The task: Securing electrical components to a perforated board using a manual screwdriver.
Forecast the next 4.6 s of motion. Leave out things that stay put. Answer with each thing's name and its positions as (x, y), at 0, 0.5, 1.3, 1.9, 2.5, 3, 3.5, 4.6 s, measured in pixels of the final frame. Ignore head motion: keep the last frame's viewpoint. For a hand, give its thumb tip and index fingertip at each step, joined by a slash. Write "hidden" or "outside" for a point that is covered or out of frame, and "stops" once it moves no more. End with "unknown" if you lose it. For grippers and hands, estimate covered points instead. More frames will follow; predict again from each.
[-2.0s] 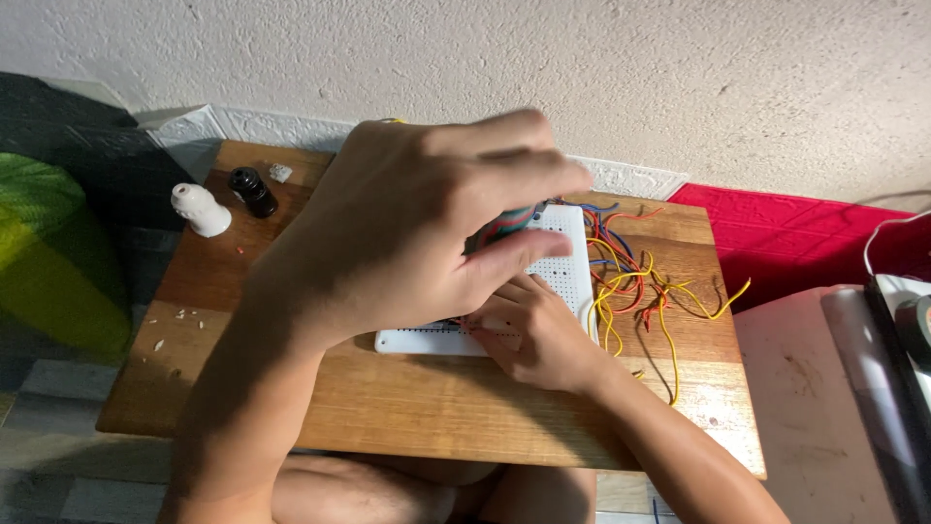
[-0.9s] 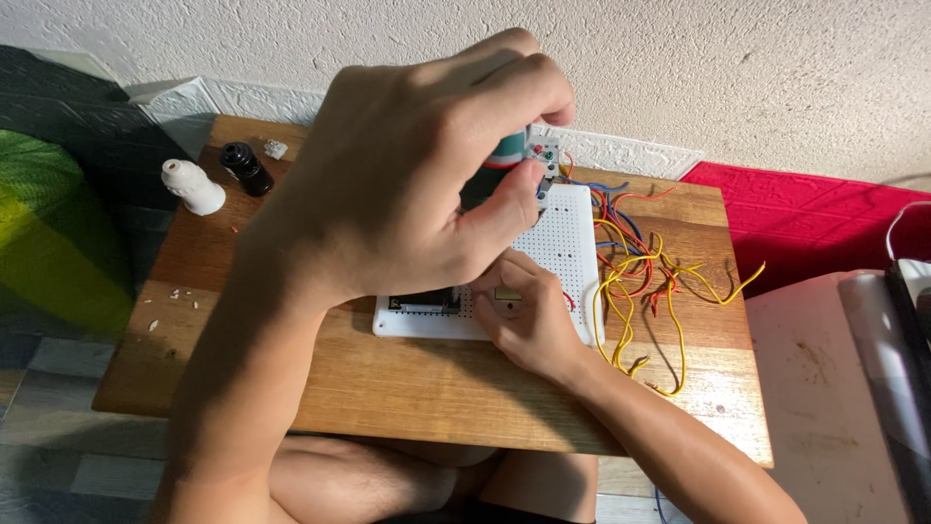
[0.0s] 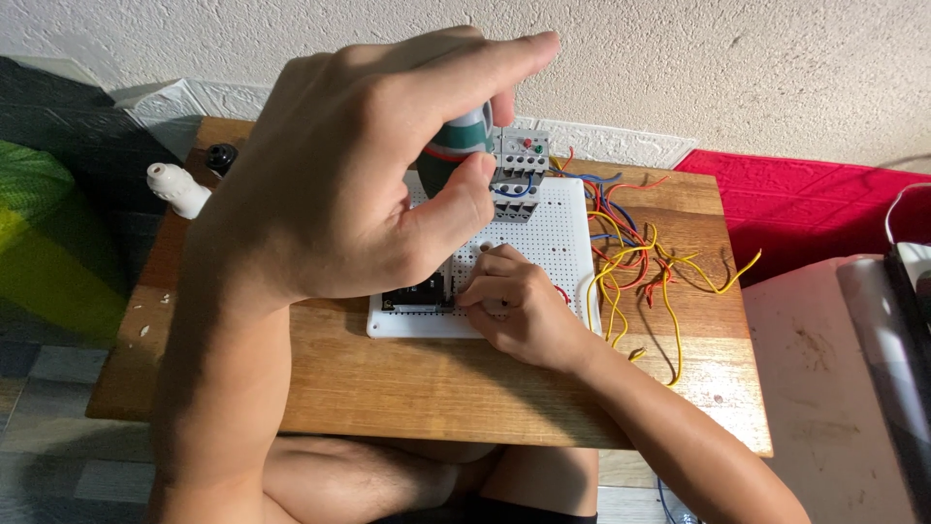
green, red and gray screwdriver: (444, 172) (449, 167) (450, 167) (436, 162) (429, 158) (437, 159) (446, 168) (414, 173)
left hand: (464, 173)/(548, 48) (470, 163)/(553, 49) (504, 158)/(527, 45) (495, 133)/(497, 60) (504, 135)/(482, 81) (433, 170)/(522, 58) (469, 186)/(503, 103) (504, 165)/(425, 142)
right hand: (463, 300)/(458, 312) (471, 302)/(468, 291) (462, 298)/(467, 295) (465, 298)/(460, 289) (457, 297)/(462, 304) (463, 300)/(462, 312) (465, 299)/(459, 306) (464, 299)/(468, 306)

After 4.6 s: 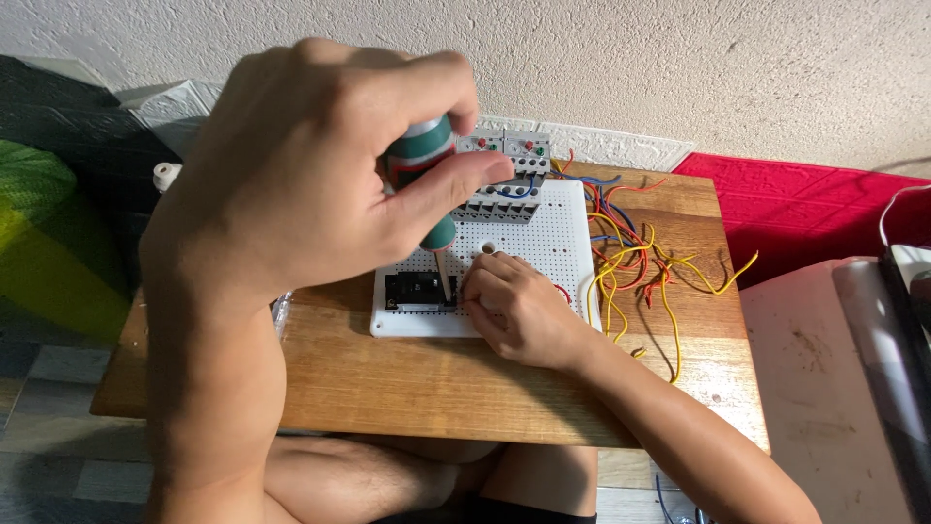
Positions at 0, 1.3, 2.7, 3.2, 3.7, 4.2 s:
green, red and gray screwdriver: (425, 172) (470, 178) (462, 193) (452, 194) (453, 176) (452, 161)
left hand: (512, 165)/(436, 142) (519, 194)/(566, 72) (561, 228)/(500, 143) (551, 187)/(506, 125) (564, 164)/(543, 42) (515, 146)/(552, 52)

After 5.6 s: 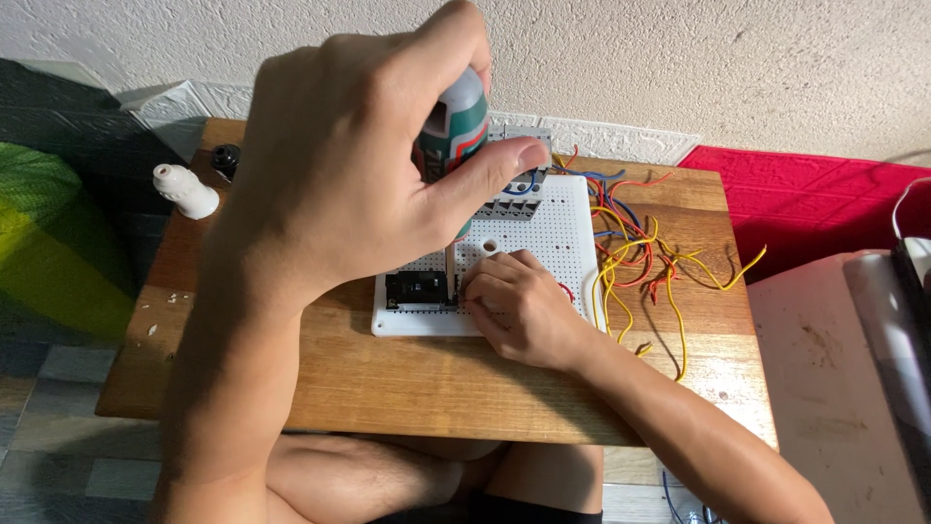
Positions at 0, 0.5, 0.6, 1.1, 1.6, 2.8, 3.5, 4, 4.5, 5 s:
green, red and gray screwdriver: (451, 163) (442, 148) (442, 149) (442, 146) (442, 146) (450, 169) (460, 157) (461, 167) (474, 204) (473, 179)
left hand: (540, 154)/(458, 101) (525, 135)/(444, 99) (531, 135)/(444, 97) (527, 132)/(447, 93) (525, 126)/(442, 95) (526, 178)/(527, 83) (552, 144)/(501, 104) (578, 187)/(553, 23) (509, 226)/(615, 144) (533, 189)/(580, 135)

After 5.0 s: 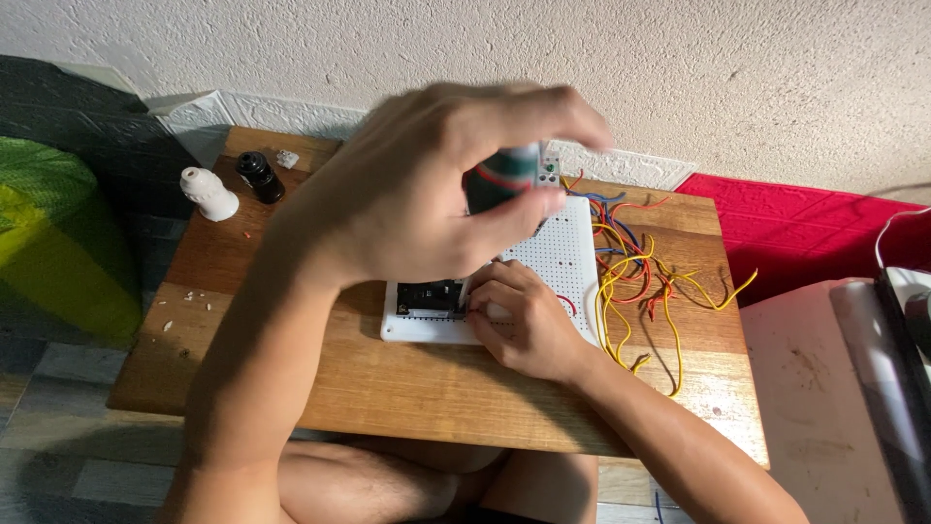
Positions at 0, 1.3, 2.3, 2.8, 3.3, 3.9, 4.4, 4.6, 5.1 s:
green, red and gray screwdriver: (498, 188) (517, 191) (501, 191) (500, 167) (501, 174) (503, 182) (472, 200) (497, 186) (488, 174)
left hand: (550, 199)/(594, 153) (573, 198)/(622, 109) (508, 194)/(542, 122) (543, 160)/(514, 137) (587, 181)/(526, 123) (567, 174)/(537, 160) (547, 243)/(580, 227) (556, 196)/(615, 153) (541, 186)/(595, 154)
right hand: (472, 309)/(472, 313) (471, 314)/(469, 309) (469, 314)/(507, 331) (462, 316)/(466, 315) (464, 313)/(505, 326) (464, 317)/(468, 316) stops

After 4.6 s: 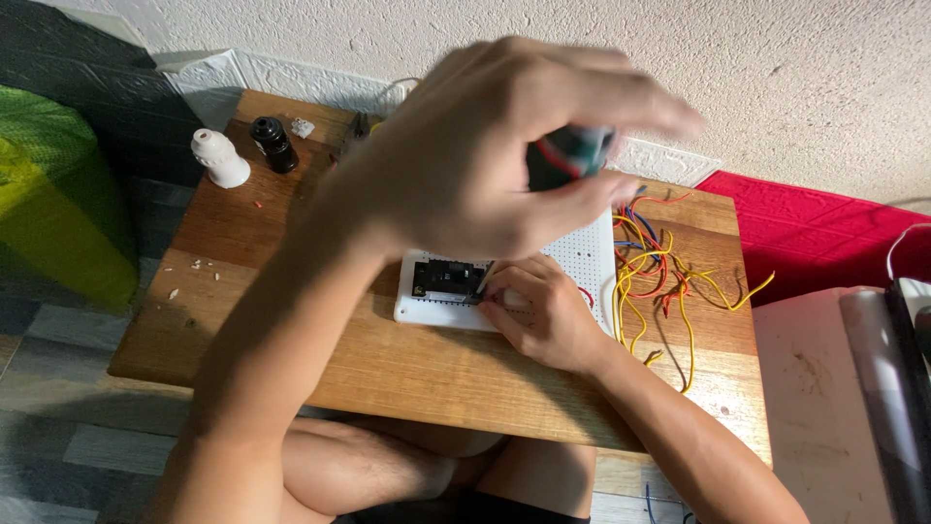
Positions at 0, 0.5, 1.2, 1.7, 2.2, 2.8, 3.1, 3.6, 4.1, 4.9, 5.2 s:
green, red and gray screwdriver: (557, 166) (554, 151) (577, 155) (571, 150) (592, 163) (576, 172) (550, 141) (572, 166) (547, 166) (515, 140) (571, 175)
left hand: (622, 180)/(694, 138) (613, 167)/(675, 137) (630, 137)/(617, 123) (626, 153)/(631, 115) (637, 173)/(642, 132) (629, 214)/(662, 160) (623, 142)/(559, 52) (640, 164)/(656, 123) (638, 164)/(596, 95) (594, 145)/(530, 95) (620, 159)/(616, 143)

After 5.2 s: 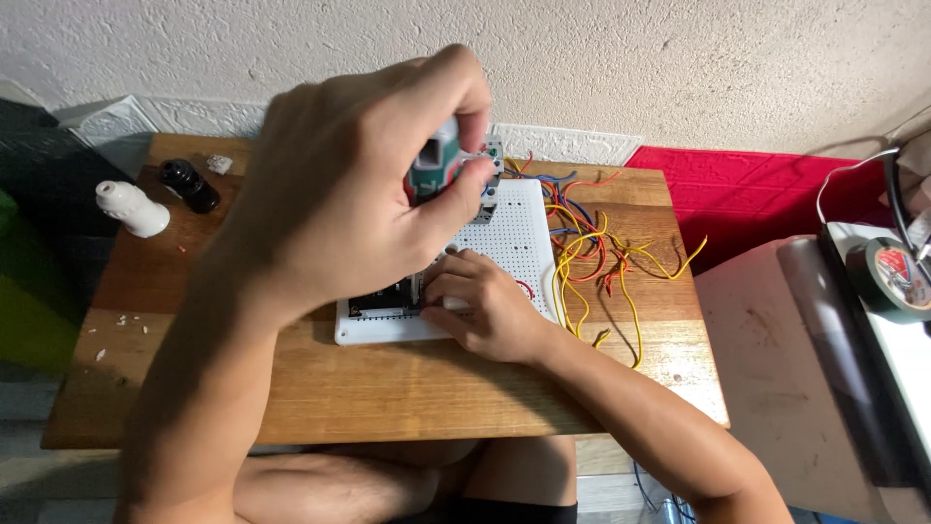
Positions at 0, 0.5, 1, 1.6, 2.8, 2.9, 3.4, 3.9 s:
green, red and gray screwdriver: (429, 182) (411, 166) (419, 205) (479, 186) (432, 182) (429, 189) (417, 149) (416, 174)
left hand: (477, 159)/(460, 145) (436, 126)/(400, 121) (475, 220)/(482, 209) (507, 147)/(494, 138) (488, 184)/(459, 178) (491, 200)/(464, 196) (485, 136)/(415, 95) (474, 198)/(450, 165)
right hand: (421, 311)/(429, 308) (421, 311)/(429, 310) (421, 312)/(425, 309) (425, 310)/(450, 322) (424, 307)/(424, 308) stops

